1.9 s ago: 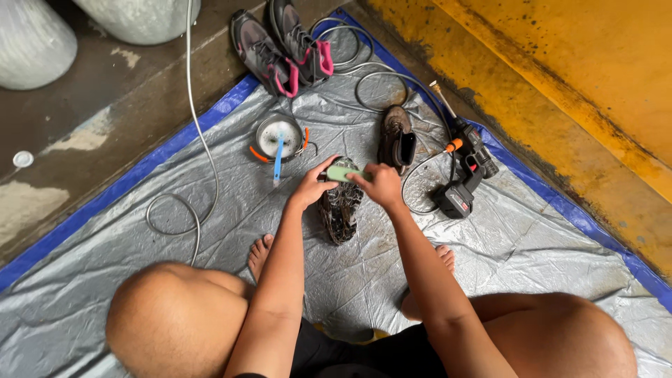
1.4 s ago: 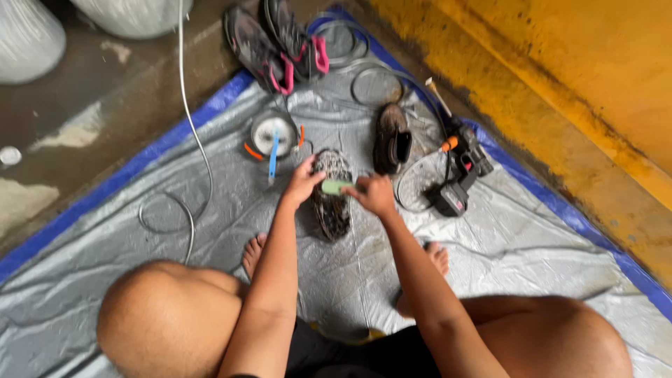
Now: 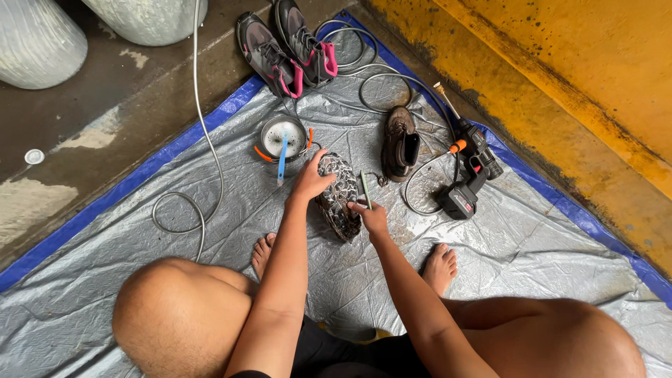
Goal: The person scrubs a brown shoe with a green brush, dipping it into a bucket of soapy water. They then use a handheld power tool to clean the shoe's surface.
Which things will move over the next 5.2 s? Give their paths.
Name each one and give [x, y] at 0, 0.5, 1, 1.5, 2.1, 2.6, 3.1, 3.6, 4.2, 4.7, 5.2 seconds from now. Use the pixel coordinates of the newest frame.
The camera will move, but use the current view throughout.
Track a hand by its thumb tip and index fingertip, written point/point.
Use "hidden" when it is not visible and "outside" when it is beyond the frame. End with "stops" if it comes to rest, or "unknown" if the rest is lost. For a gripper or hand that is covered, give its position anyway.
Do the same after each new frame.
brown shoe with black treaded sole: [339, 196] [330, 215] [343, 197] [341, 208] [343, 210] [343, 207] stops
green scrub brush: [365, 191] [364, 207] [379, 152] [352, 189] [356, 201] [348, 211] [341, 214] [353, 209] [352, 200] [373, 182] [358, 195]
left hand: [337, 178]/[329, 150] [332, 213]/[324, 197] [341, 212]/[329, 189] [339, 223]/[325, 201] [342, 225]/[330, 201] [338, 225]/[326, 200] [341, 224]/[328, 199] [338, 225]/[322, 197] [336, 185]/[343, 164] stops
right hand: [344, 204]/[354, 203] [347, 210]/[361, 218] [368, 166]/[371, 165] [354, 197]/[366, 193] [362, 205]/[359, 191] [354, 214]/[349, 205] [346, 217]/[343, 209] [358, 214]/[356, 204] [357, 205]/[358, 196] [373, 185]/[378, 186] [360, 195]/[372, 198]

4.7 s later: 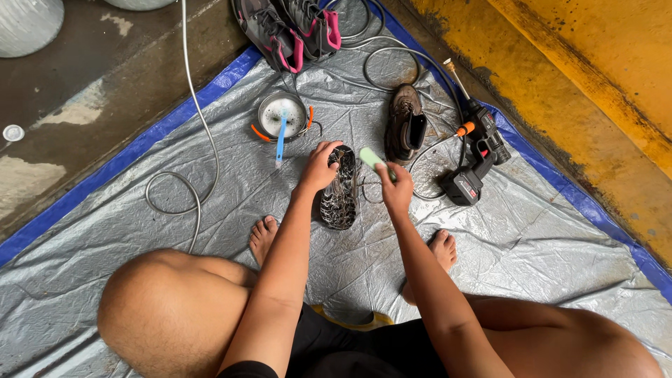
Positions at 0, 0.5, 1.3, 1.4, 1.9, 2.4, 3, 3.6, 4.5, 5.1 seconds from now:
green scrub brush: [375, 162] [358, 176] [355, 172] [350, 180] [352, 172] [352, 175] [344, 176] [347, 173] [358, 159] [347, 159]
left hand: [337, 165]/[343, 142] [337, 165]/[344, 142] [337, 165]/[343, 142] [337, 164]/[343, 141] [337, 164]/[344, 141] [333, 160]/[345, 142] [340, 156]/[338, 146] [345, 185]/[329, 158] [351, 184]/[339, 162] [344, 183]/[332, 169]
right hand: [375, 165]/[380, 166] [360, 175]/[373, 178] [355, 173]/[372, 175] [350, 180]/[366, 177] [353, 173]/[370, 175] [353, 174]/[367, 174] [343, 176]/[360, 176] [346, 168]/[364, 171] [356, 158]/[378, 161] [346, 158]/[363, 165]

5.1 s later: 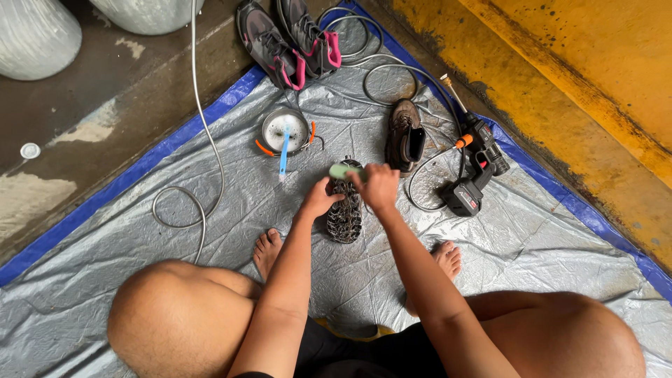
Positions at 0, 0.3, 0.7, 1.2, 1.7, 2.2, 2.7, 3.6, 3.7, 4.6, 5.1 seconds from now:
green scrub brush: [348, 172] [353, 167] [351, 177] [350, 189] [365, 177] [354, 185] [360, 168] [363, 165] [351, 182] [356, 174] [362, 176]
left hand: [345, 196]/[334, 182] [351, 196]/[334, 176] [349, 197]/[337, 182] [340, 198]/[328, 175] [336, 195]/[339, 153] stops
right hand: [347, 171]/[363, 177] [352, 166]/[370, 169] [353, 174]/[366, 181] [351, 188]/[364, 188] [365, 177]/[378, 178] [354, 185]/[369, 183] [359, 166]/[378, 170] [362, 162]/[380, 165] [349, 179]/[366, 177] [353, 172]/[374, 173] [361, 175]/[380, 174]

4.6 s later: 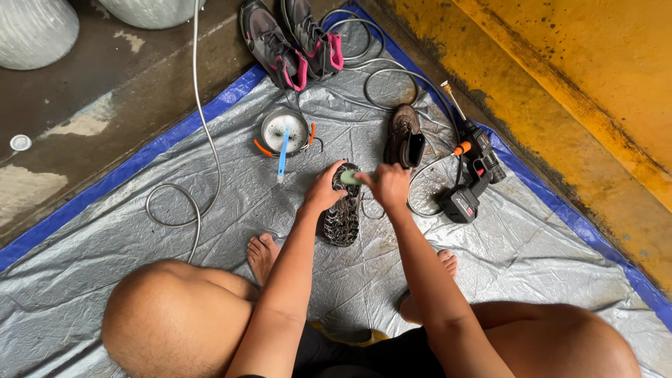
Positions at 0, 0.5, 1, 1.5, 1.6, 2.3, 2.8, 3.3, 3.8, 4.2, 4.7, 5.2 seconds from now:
green scrub brush: [357, 178] [362, 180] [361, 183] [358, 195] [357, 199] [357, 195] [358, 198] [357, 193] [356, 211] [360, 195] [369, 168] [350, 170]
right hand: [354, 176]/[375, 178] [362, 179]/[380, 178] [362, 182]/[379, 182] [356, 197]/[374, 196] [357, 202]/[373, 199] [359, 195]/[374, 191] [359, 198]/[375, 195] [357, 193]/[374, 191] [353, 211]/[369, 207] [360, 193]/[377, 189] [367, 170]/[383, 174] [354, 171]/[366, 174]

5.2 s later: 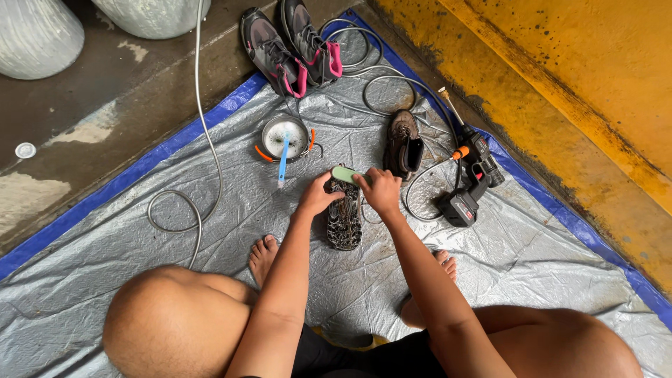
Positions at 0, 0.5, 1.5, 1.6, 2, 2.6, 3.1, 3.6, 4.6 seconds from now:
green scrub brush: [350, 175] [346, 173] [349, 186] [362, 179] [351, 183] [348, 176] [344, 186] [362, 173] [357, 190]
right hand: [353, 176]/[366, 179] [350, 175]/[360, 178] [354, 185]/[363, 185] [368, 177]/[376, 178] [353, 183]/[366, 182] [351, 176]/[366, 178] [346, 185]/[361, 184] [363, 173]/[380, 179] [359, 189]/[376, 191]

